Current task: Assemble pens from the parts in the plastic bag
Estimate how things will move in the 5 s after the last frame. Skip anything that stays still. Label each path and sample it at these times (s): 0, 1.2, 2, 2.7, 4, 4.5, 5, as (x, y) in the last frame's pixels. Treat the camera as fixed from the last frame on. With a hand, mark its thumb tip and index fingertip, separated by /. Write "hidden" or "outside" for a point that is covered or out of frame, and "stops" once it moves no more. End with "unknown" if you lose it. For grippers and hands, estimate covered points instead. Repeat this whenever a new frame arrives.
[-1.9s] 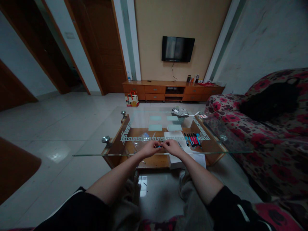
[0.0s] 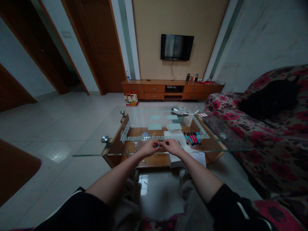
blue and black pen: (159, 145) (159, 145) (159, 145) (159, 142) (154, 137) (154, 137) (157, 140)
left hand: (161, 148)/(161, 148) (161, 148)/(161, 149) (161, 148)/(162, 148) (162, 145)/(162, 146) (156, 140)/(156, 142) (156, 140)/(156, 142) (159, 142)/(159, 144)
right hand: (161, 143)/(164, 148) (161, 143)/(164, 148) (161, 142)/(164, 149) (162, 139)/(164, 146) (164, 142)/(164, 141) (164, 144)/(163, 142) (168, 137)/(167, 133)

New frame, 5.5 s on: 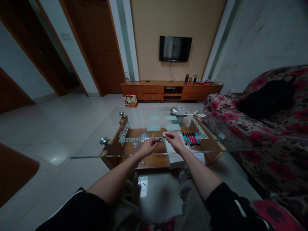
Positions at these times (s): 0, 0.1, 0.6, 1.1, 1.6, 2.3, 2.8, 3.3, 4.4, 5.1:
right hand: (166, 138)/(165, 135) (166, 138)/(165, 135) (164, 140)/(164, 135) (161, 142)/(161, 138) (165, 139)/(164, 137) (165, 147)/(158, 144) (164, 139)/(164, 137) (162, 139)/(162, 138) (161, 140)/(162, 149) (160, 141)/(162, 147)

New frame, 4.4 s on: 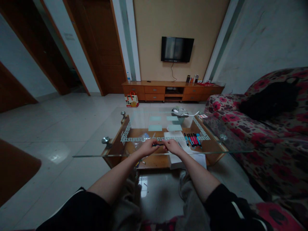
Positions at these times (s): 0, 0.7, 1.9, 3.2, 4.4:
blue and black pen: (159, 144) (158, 144) (159, 144) (159, 163) (157, 138)
left hand: (159, 146)/(159, 146) (159, 145)/(159, 145) (156, 144)/(158, 144) (151, 169)/(157, 167) (151, 140)/(154, 138)
right hand: (162, 140)/(164, 149) (162, 141)/(163, 147) (162, 139)/(164, 148) (168, 155)/(169, 167) (167, 132)/(167, 142)

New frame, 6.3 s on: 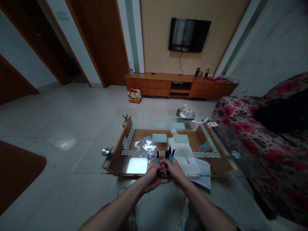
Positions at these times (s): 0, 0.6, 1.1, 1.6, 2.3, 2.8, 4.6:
bunch of pink, blue and black pens: (169, 160) (163, 166) (164, 167) (135, 161) (105, 154) (103, 156) hidden
left hand: (165, 167)/(166, 163) (164, 174)/(167, 167) (166, 182)/(168, 173) unknown
right hand: (164, 159)/(163, 162) (162, 160)/(160, 159) (157, 166)/(159, 163) (162, 167)/(161, 163) (166, 172)/(164, 165) (187, 189)/(186, 180) (170, 219)/(168, 206)

